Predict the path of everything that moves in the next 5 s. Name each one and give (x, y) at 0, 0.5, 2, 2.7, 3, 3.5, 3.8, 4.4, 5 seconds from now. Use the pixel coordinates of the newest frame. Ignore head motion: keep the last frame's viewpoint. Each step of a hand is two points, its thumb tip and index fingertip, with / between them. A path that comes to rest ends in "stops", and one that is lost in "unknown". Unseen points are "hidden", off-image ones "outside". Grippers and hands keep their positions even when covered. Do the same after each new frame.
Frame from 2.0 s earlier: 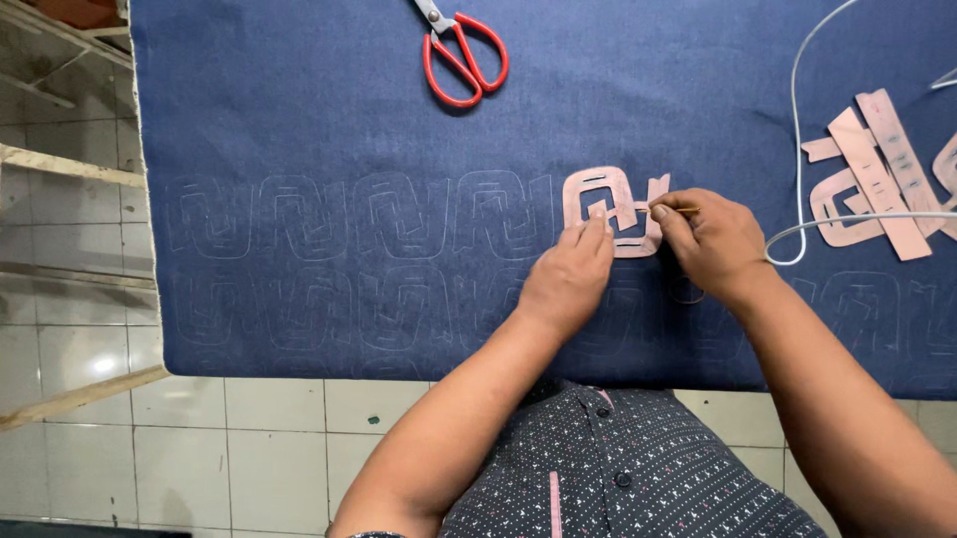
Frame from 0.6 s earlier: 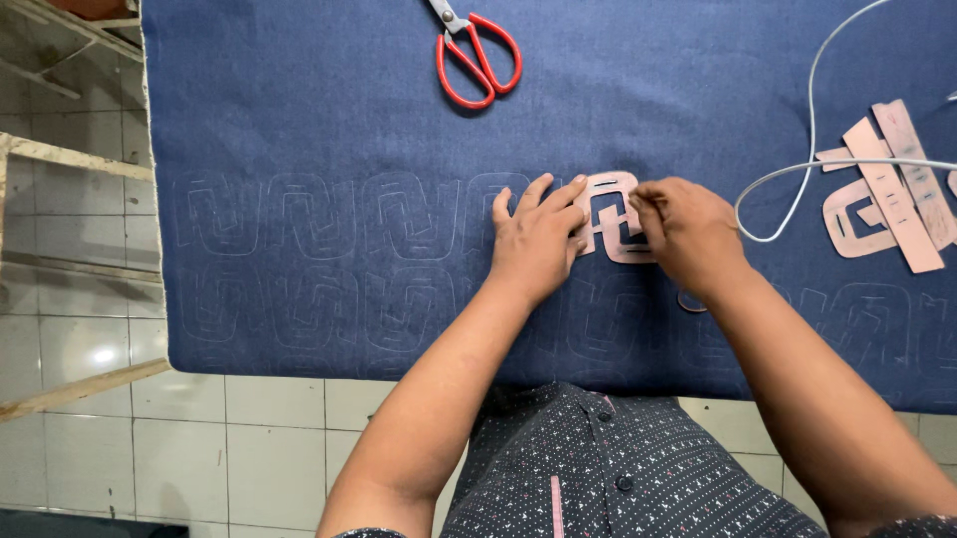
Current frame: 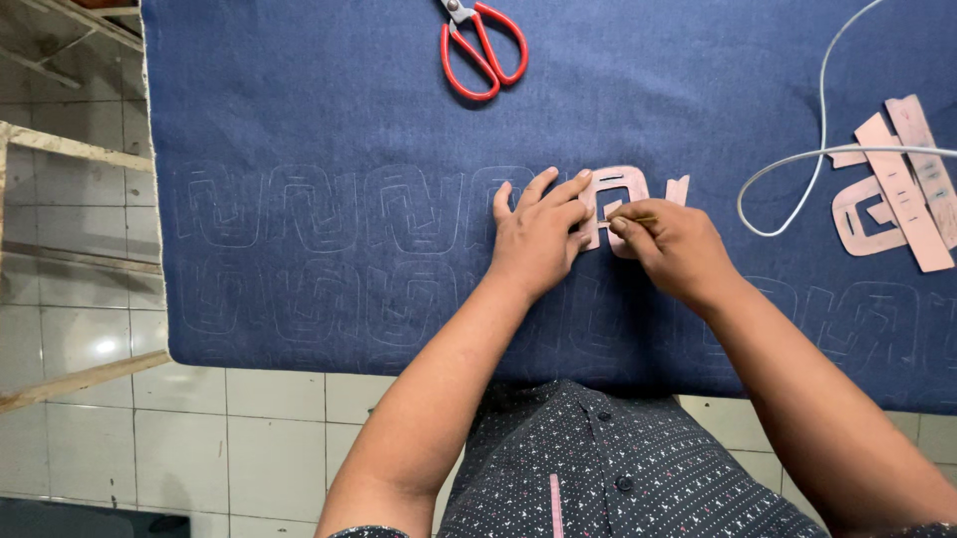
small thin marking pen: (624, 221) (619, 247) (642, 197) (653, 243) (688, 206) (695, 182) (705, 177) (696, 222) (624, 253)
left hand: (583, 240)/(580, 224) (581, 236)/(582, 222) (589, 241)/(593, 197) (622, 253)/(615, 215) (624, 254)/(617, 215) (623, 249)/(641, 209) (622, 247)/(639, 209) (622, 252)/(639, 210) (590, 238)/(617, 208)
right hand: (621, 222)/(617, 215) (622, 257)/(620, 249) (636, 203)/(640, 194) (654, 250)/(653, 244) (678, 211)/(683, 202) (685, 182)/(689, 176) (697, 176)/(700, 173) (691, 227)/(695, 220) (625, 261)/(625, 252)

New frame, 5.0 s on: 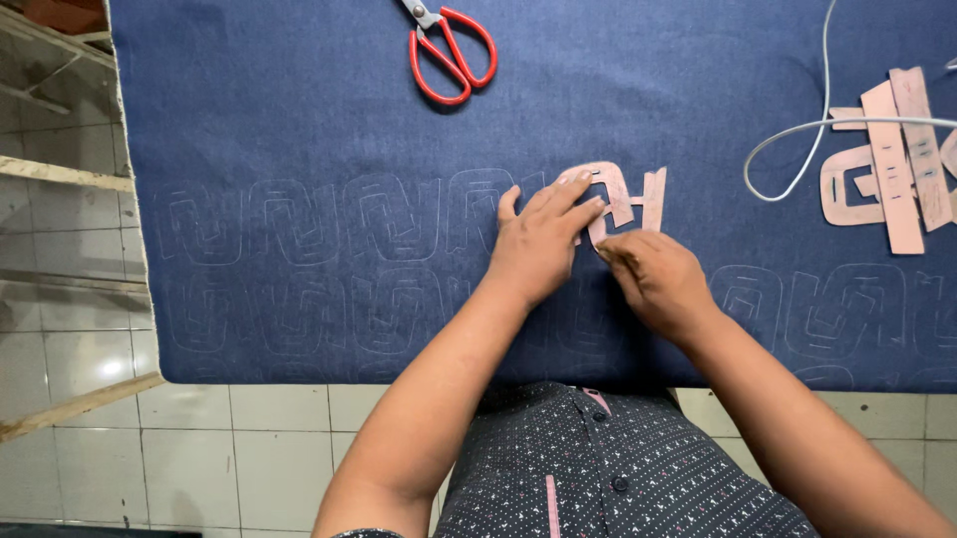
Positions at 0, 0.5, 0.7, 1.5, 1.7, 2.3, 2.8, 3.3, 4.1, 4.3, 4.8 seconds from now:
pink interlocking-loop stencil: (610, 208) (610, 208) (610, 209) (604, 210) (603, 210) (605, 208) (573, 215) (602, 225) (725, 208) stops
small thin marking pen: (606, 250) (651, 240) (631, 242) (605, 177) (617, 169) (817, 214) hidden hidden hidden hidden hidden
brown rubber band: (683, 288) (683, 288) (683, 288) (683, 288) (683, 288) (683, 288) (695, 288) (707, 133) (742, 112) stops
left hand: (572, 236)/(597, 204) (590, 241)/(591, 205) (597, 246)/(589, 207) (591, 243)/(589, 206) (590, 242)/(587, 205) (594, 243)/(587, 160) (565, 242)/(558, 251) (619, 269)/(620, 264) (664, 259)/(667, 218) stops
right hand: (607, 258)/(606, 249) (640, 240)/(642, 235) (632, 246)/(635, 241) (595, 175)/(595, 168) (604, 168)/(606, 165) (811, 226)/(813, 194) (703, 300)/(701, 255) (722, 177)/(728, 156) (783, 264)/(787, 232) (782, 262)/(786, 226) (776, 265)/(781, 223)

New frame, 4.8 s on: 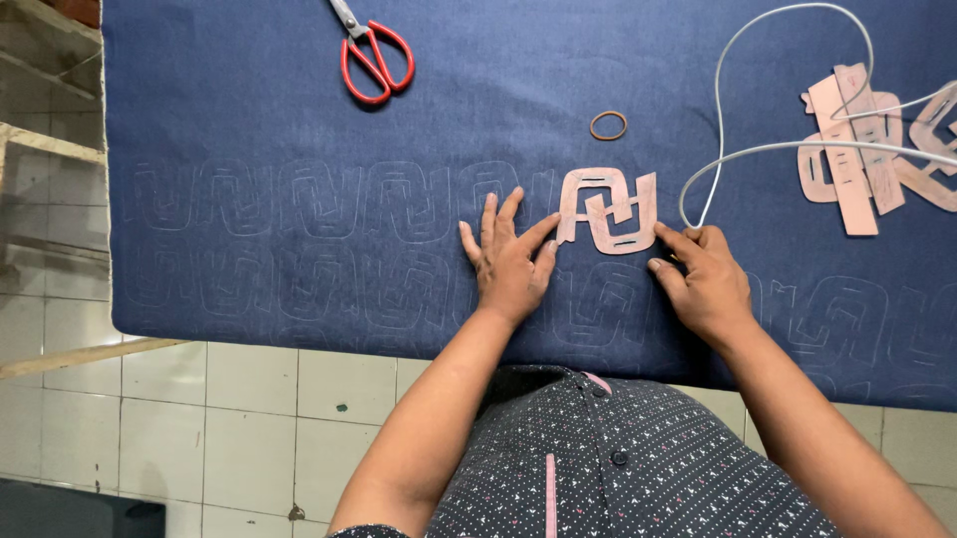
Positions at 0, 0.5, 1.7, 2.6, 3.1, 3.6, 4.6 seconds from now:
small thin marking pen: hidden hidden hidden (562, 219) (577, 176) (607, 164) (650, 218)
left hand: (554, 249)/(558, 222) (554, 251)/(556, 222) (586, 244)/(591, 227) (616, 269)/(613, 236) (607, 249)/(603, 216) (607, 250)/(607, 218) (568, 234)/(592, 213)
right hand: (653, 266)/(660, 229) (653, 269)/(658, 231) (646, 267)/(650, 231) (560, 222)/(562, 219) (578, 179)/(579, 176) (606, 167)/(609, 166) (648, 223)/(644, 216)

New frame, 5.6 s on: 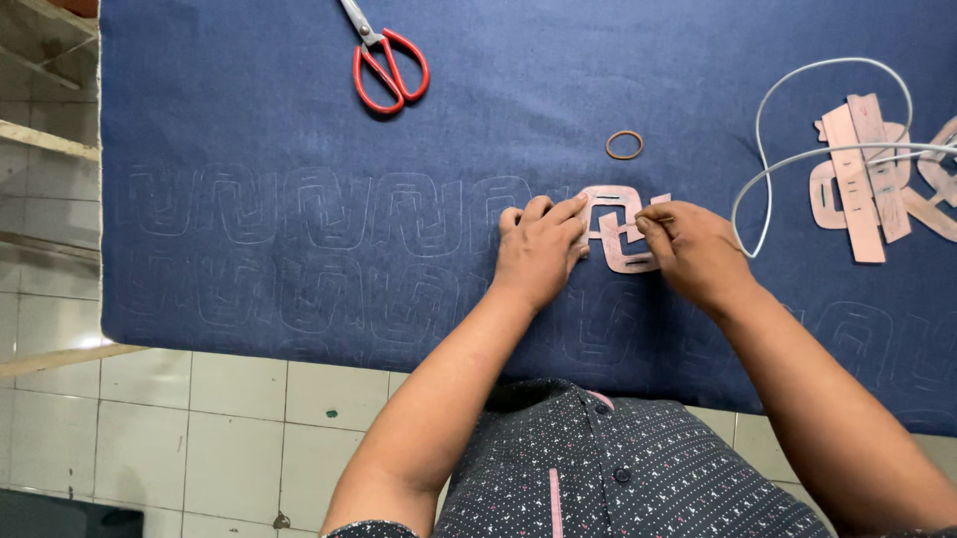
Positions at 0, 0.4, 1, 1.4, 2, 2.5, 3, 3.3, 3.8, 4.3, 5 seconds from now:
small thin marking pen: (646, 218) (631, 196) (608, 239) (601, 260) (611, 238) (613, 216) (637, 210) (649, 231) (667, 253) (686, 211) (700, 191)
left hand: (583, 250)/(583, 224) (577, 244)/(583, 232) (576, 246)/(580, 232) (579, 243)/(580, 234) (580, 242)/(582, 231) (584, 252)/(588, 220) (587, 251)/(607, 226) (616, 257)/(609, 230) (616, 260)/(616, 224) (620, 259)/(637, 220) (618, 259)/(635, 220)
right hand: (641, 225)/(645, 218) (625, 199)/(629, 193) (614, 247)/(608, 236) (607, 270)/(602, 260) (611, 250)/(610, 243) (615, 221)/(615, 215) (632, 215)/(635, 208) (644, 234)/(642, 228) (663, 256)/(665, 249) (675, 215)/(678, 210) (689, 193)/(690, 188)

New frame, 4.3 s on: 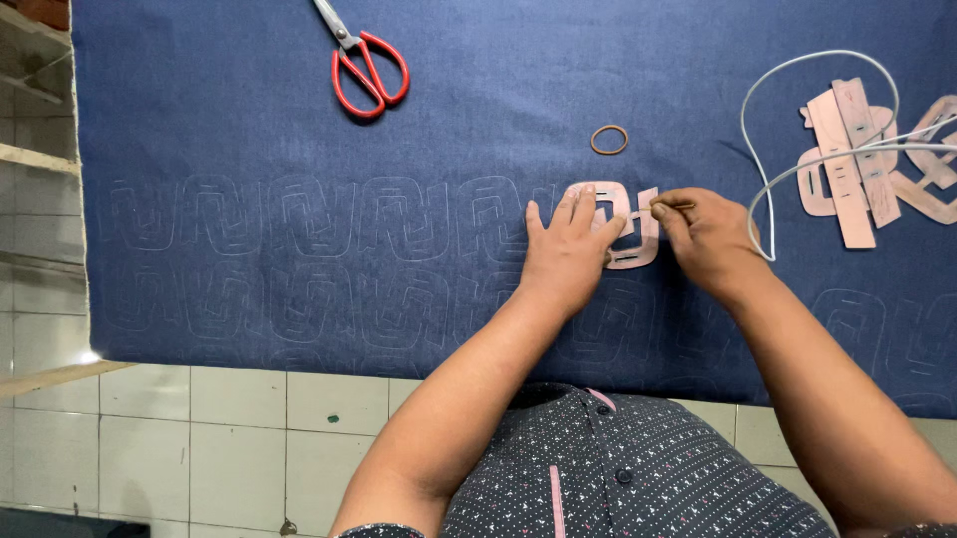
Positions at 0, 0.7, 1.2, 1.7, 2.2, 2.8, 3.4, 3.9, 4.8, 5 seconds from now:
pink interlocking-loop stencil: (612, 224) (612, 224) (613, 225) (610, 223) (610, 224) (612, 223) (606, 224) (607, 225) (745, 230) (736, 234)
small thin marking pen: (670, 205) (683, 185) (643, 272) (614, 262) (651, 255) (658, 238) (615, 193) (681, 217) (796, 260) hidden
left hand: (606, 256)/(622, 215) (604, 255)/(620, 216) (603, 260)/(609, 221) (575, 243)/(595, 202) (585, 247)/(596, 217) (599, 262)/(598, 220) (598, 257)/(597, 217) (592, 258)/(557, 207) (534, 240)/(528, 213) (484, 240)/(467, 209)
right hand: (659, 210)/(662, 204) (672, 187)/(673, 181) (644, 281)/(642, 270) (615, 271)/(612, 261) (640, 261)/(642, 254) (651, 241)/(653, 235) (611, 195)/(613, 189) (602, 226)/(583, 190) (771, 261)/(768, 279) (758, 262)/(762, 281)

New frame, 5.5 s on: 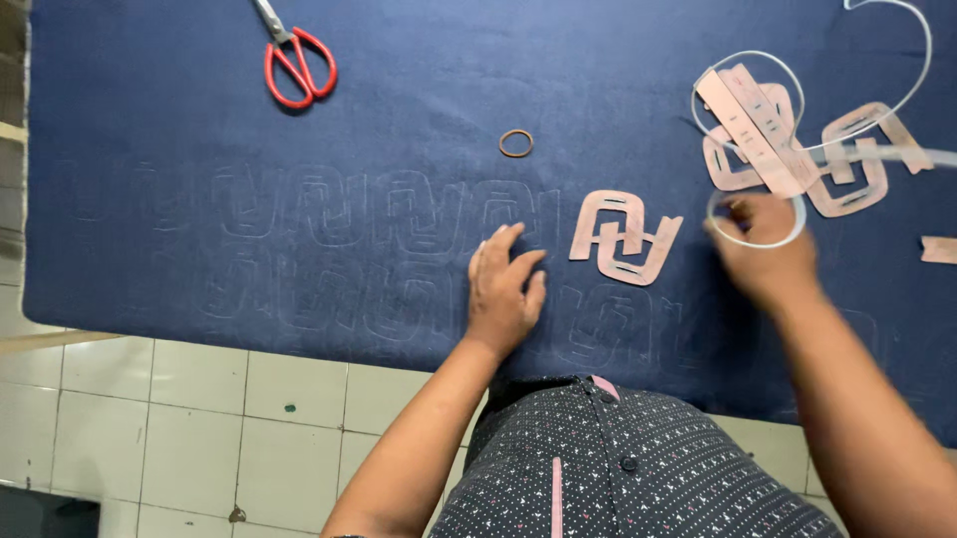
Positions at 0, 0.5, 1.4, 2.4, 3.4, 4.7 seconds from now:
small thin marking pen: hidden hidden hidden hidden (578, 207) (652, 234)
left hand: (539, 276)/(536, 250) (567, 271)/(567, 243) (567, 269)/(565, 245) (609, 270)/(603, 234) (617, 272)/(606, 233) (591, 255)/(618, 242)
right hand: (706, 230)/(719, 215) (664, 260)/(674, 211) (661, 258)/(673, 202) (652, 232)/(660, 204) (576, 213)/(580, 207) (651, 243)/(648, 236)

